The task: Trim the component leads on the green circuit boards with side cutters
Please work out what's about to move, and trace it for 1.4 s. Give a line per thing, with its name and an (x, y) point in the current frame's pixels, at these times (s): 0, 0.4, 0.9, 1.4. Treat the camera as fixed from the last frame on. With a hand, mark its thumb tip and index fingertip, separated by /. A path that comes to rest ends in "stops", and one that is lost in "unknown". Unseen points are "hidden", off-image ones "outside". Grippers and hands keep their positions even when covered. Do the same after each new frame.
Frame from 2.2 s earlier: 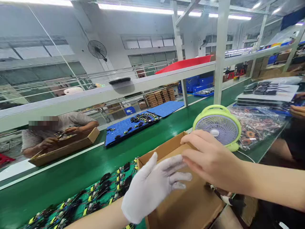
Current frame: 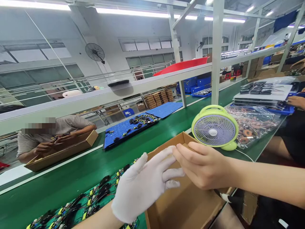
white fabric glove: (143, 184) (143, 183) (140, 178) (145, 178)
left hand: (150, 150)/(178, 148) (149, 150)/(177, 147) (141, 146)/(167, 141) (147, 145)/(174, 141)
right hand: (181, 169)/(178, 160) (180, 166)/(174, 156) (185, 156)/(181, 155) (186, 167)/(177, 157)

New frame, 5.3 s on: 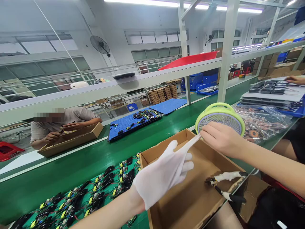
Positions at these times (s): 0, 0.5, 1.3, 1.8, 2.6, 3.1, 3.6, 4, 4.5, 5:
white fabric glove: (163, 173) (202, 175) (182, 131) (182, 132) stops
left hand: (176, 151)/(188, 149) (149, 156)/(168, 147) outside/(158, 211) outside/(134, 204) (141, 188)/(159, 172) (147, 188)/(163, 173) (147, 190)/(163, 176) (148, 191)/(165, 178) (145, 189)/(164, 175) (145, 190)/(164, 175)
right hand: (203, 133)/(203, 138) (199, 139)/(202, 146) (182, 114)/(181, 114) (174, 135)/(165, 130) (184, 208)/(175, 176) (182, 207)/(169, 180) (182, 208)/(169, 184) (183, 210)/(171, 190) (185, 208)/(166, 191) (179, 212)/(170, 197)

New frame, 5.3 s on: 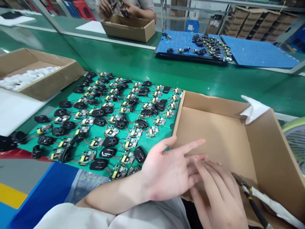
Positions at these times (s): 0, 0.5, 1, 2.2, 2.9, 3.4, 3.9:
left hand: (179, 136)/(204, 141) (177, 133)/(203, 136) (175, 134)/(202, 137) (175, 132)/(195, 136) (178, 132)/(198, 135) unknown
right hand: (196, 181)/(196, 164) (187, 175)/(187, 156) (188, 174)/(186, 155) (189, 172)/(184, 154) (188, 169)/(185, 151) outside unknown

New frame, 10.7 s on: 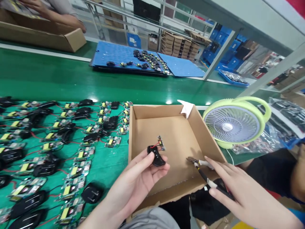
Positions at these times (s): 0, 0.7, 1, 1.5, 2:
green circuit board with black plug: (157, 153) (165, 167) (171, 172) (175, 172) (170, 184)
left hand: (156, 154)/(159, 150) (166, 166)/(169, 162) (176, 178)/(174, 169) (179, 186)/(175, 171) (181, 190)/(174, 171)
right hand: (209, 186)/(204, 158) (191, 173)/(185, 143) (177, 175)/(179, 155) (186, 175)/(180, 156) (174, 185)/(173, 173)

